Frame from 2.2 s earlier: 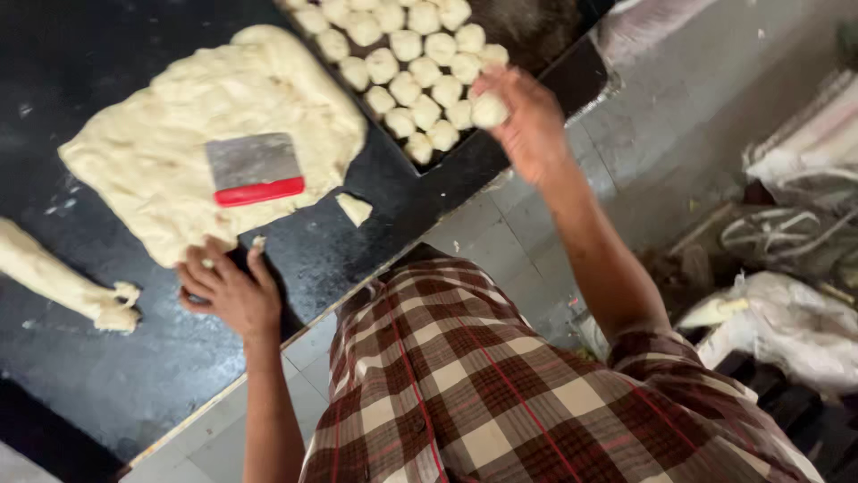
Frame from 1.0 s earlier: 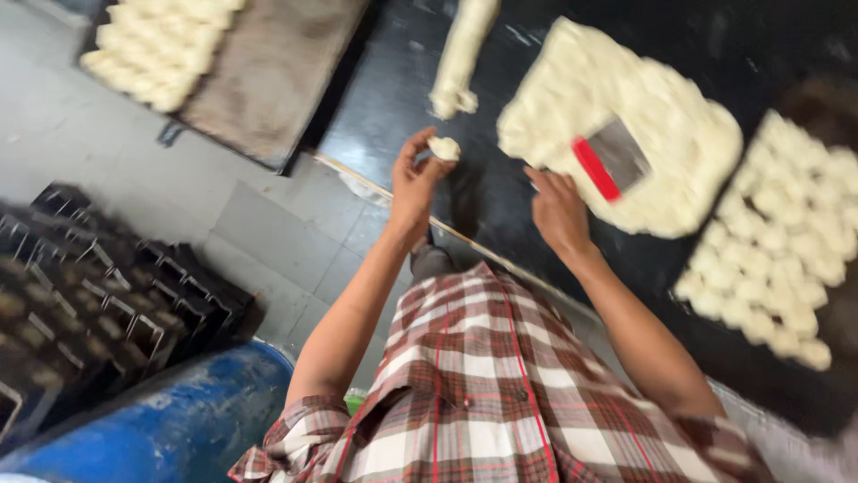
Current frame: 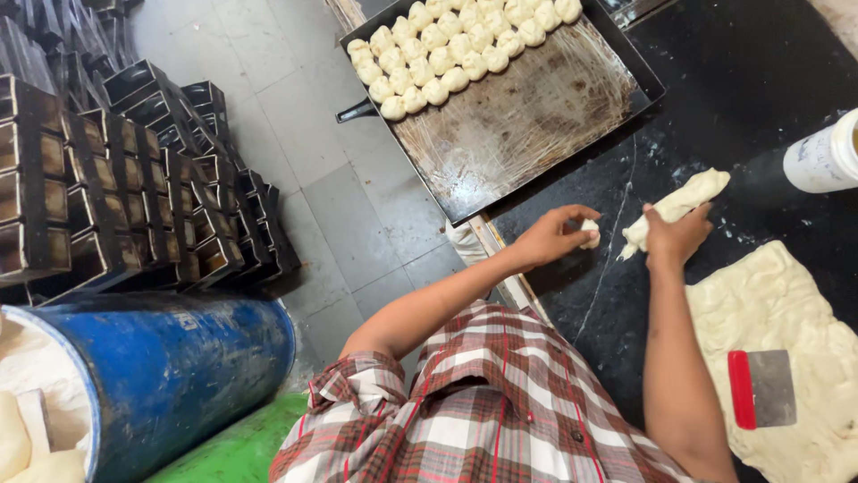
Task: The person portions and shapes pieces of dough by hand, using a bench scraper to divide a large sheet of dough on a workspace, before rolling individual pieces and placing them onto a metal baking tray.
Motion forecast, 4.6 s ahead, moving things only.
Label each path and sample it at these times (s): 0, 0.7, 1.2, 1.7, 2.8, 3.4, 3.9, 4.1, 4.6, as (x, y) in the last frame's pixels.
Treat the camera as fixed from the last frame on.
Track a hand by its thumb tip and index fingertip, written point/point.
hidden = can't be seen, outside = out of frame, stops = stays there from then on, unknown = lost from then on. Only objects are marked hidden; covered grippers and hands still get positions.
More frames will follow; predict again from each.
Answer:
red-handled bench scraper: (761, 389) (761, 389) (761, 389) hidden (741, 349) outside stops
short dough strip: (677, 208) (692, 287) (779, 361) (757, 355) hidden hidden hidden hidden hidden
small dough lump: (590, 233) (593, 176) (593, 176) (593, 176) (600, 167) hidden hidden hidden hidden
dough piece: hidden hidden hidden hidden (684, 245) (745, 303) (752, 297) (769, 286) (727, 217)
left hand: (594, 237)/(598, 218) (670, 232)/(669, 259) (692, 300)/(716, 293) (672, 300)/(685, 290) (662, 243)/(693, 227) (715, 308)/(773, 264) (747, 294)/(774, 285) (743, 307)/(776, 298) (715, 238)/(728, 220)
right hand: (641, 215)/(684, 204) (667, 335)/(659, 306) (690, 339)/(721, 324) (849, 379)/(851, 386) (778, 357)/(823, 366) (750, 319)/(777, 295) (754, 318)/(784, 303) (761, 308)/(783, 284) (724, 317)/(743, 305)

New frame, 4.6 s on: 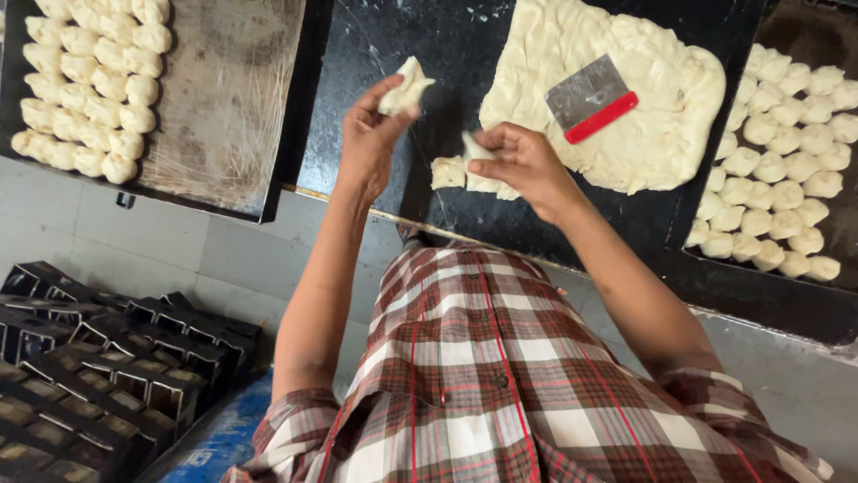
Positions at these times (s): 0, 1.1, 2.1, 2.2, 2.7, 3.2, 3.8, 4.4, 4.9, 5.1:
dough piece: (406, 89) (495, 142) hidden hidden (788, 230) stops
dough piece: (448, 172) hidden (413, 156) (402, 160) (433, 129) (382, 106) (489, 152) (543, 144) (526, 119) (587, 166)
left hand: (417, 112)/(410, 90) (514, 167)/(544, 130) (438, 174)/(434, 144) (418, 182)/(412, 156) (435, 150)/(427, 105) (372, 100)/(382, 86) (496, 145)/(516, 134) (560, 172)/(582, 150) (597, 134)/(601, 119) (653, 175)/(657, 155)
right hand: (470, 171)/(478, 148) (534, 148)/(548, 113) (826, 283)/(825, 289) (820, 258)/(831, 257) (439, 156)/(444, 104) (410, 126)/(406, 112) (508, 157)/(515, 135) (590, 157)/(599, 132) (635, 199)/(654, 153) (660, 192)/(674, 175)

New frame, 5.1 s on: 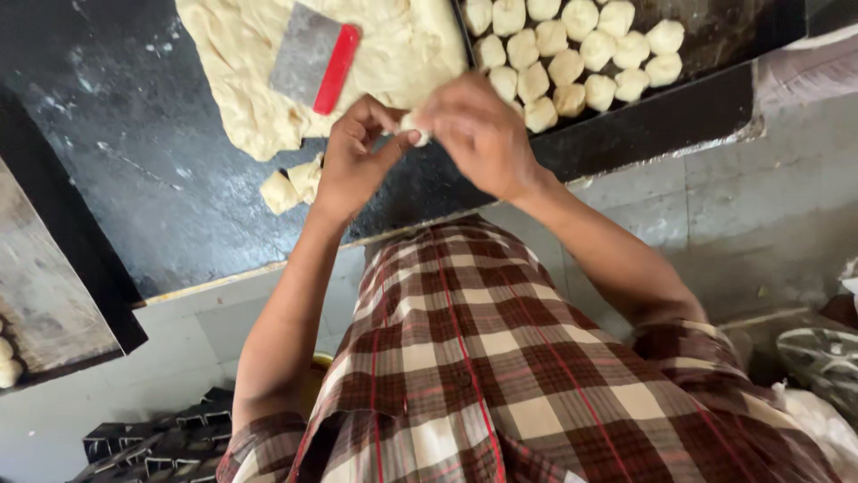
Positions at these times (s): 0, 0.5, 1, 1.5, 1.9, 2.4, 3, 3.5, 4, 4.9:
dough piece: (414, 127) (445, 120) (651, 17) (598, 32) stops
dough piece: (279, 192) (279, 192) (279, 192) (290, 185) (221, 208) (172, 219) (171, 167) (257, 169) hidden hidden
dough piece: (307, 178) (307, 178) (307, 178) (307, 178) (307, 178) (307, 178) (307, 178) (272, 188) (235, 199) (147, 251)
left hand: (407, 129)/(396, 111) (441, 147)/(460, 93) (446, 78)/outside (303, 189)/(279, 180) (200, 221)/(177, 195) (158, 232)/(133, 212) (139, 186)/(151, 153) (196, 149)/(203, 100) (234, 205)/(207, 187) (110, 263)/(104, 234)
right hand: (421, 140)/(417, 119) (460, 113)/(457, 58) (729, 14)/outside (403, 107)/(388, 102) (234, 235)/(205, 219) (149, 209)/(143, 198) (151, 216)/(121, 210) (237, 179)/(226, 150) unknown

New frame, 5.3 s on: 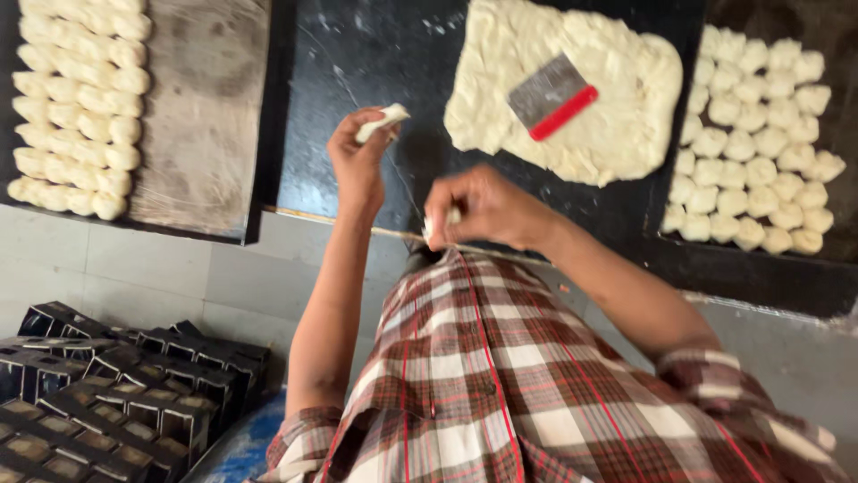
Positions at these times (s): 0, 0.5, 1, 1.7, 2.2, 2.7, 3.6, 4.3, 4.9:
red-handled bench scraper: (552, 97) (552, 97) (552, 97) (552, 97) (552, 97) (507, 115) hidden hidden hidden
dough piece: (382, 122) (419, 121) (476, 126) (664, 128) (823, 130) stops
tiny dough scrap: (437, 224) (429, 75) stops
left hand: (398, 130)/(389, 116) (398, 118)/(391, 91) (463, 143)/(490, 98) (586, 95)/(560, 8) (427, 103)/(419, 78) (395, 125)/(395, 82) (408, 78)/(410, 58) (431, 69)/(429, 60) (434, 56)/(432, 40)
right hand: (430, 210)/(431, 193) (416, 148)/(412, 126) (478, 128)/(487, 86) unknown

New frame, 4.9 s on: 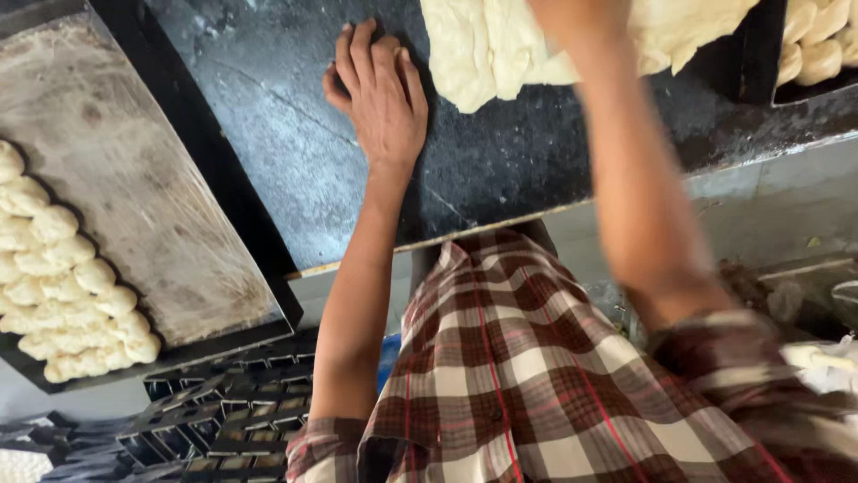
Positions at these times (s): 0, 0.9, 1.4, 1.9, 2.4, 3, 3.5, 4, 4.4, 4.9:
red-handled bench scraper: hidden outside outside hidden hidden hidden (631, 135) (702, 140) (853, 147) outside
long dough strip: hidden (442, 32) (566, 144) (746, 125) (753, 159) (699, 175) (705, 186) (770, 164) hidden hidden
dough piece: hidden hidden hidden hidden hidden hidden hidden (557, 156) (564, 117) (666, 117)
left hand: (407, 57)/(395, 38) (385, 92)/(380, 61) (530, 131)/(519, 106) (717, 159)/(733, 98) (616, 188)/(640, 111) (562, 196)/(562, 164) (546, 184)/(554, 159) (546, 178)/(563, 146) (553, 130)/(562, 83) (683, 140)/(662, 74)
right hand: (531, 1)/outside outside (638, 191)/(646, 114) (744, 185)/(785, 134) (658, 222)/(714, 130) unknown

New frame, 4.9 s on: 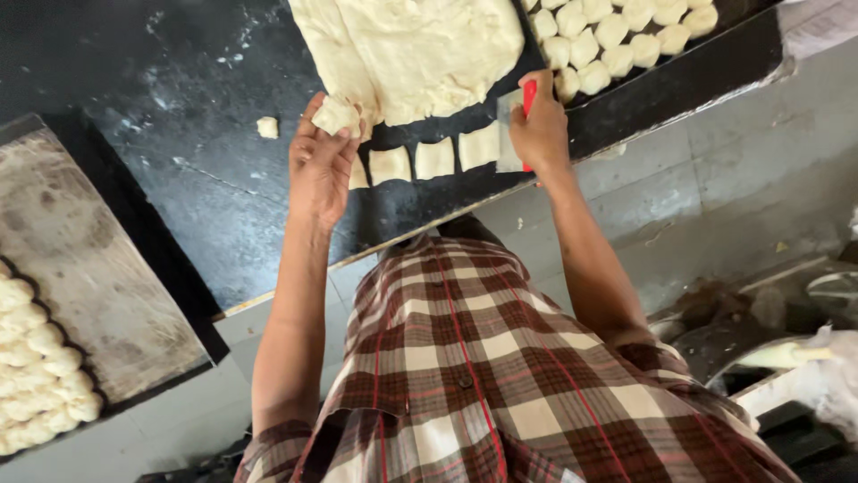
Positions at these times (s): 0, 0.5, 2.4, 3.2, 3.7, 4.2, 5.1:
red-handled bench scraper: (513, 129) (427, 30) stops
dough piece: (337, 117) (367, 136) hidden hidden hidden hidden hidden
dough piece: (357, 172) (357, 172) (357, 172) (217, 207) (251, 217) (275, 165) (390, 138)
left hand: (347, 129)/(329, 90) (379, 140)/(365, 110) (366, 134)/(331, 96) (215, 222)/(211, 204) (272, 211)/(255, 184) (314, 181)/(299, 160) (391, 133)/(400, 106)
right hand: (518, 96)/(532, 70) (392, 130)/(382, 127) unknown

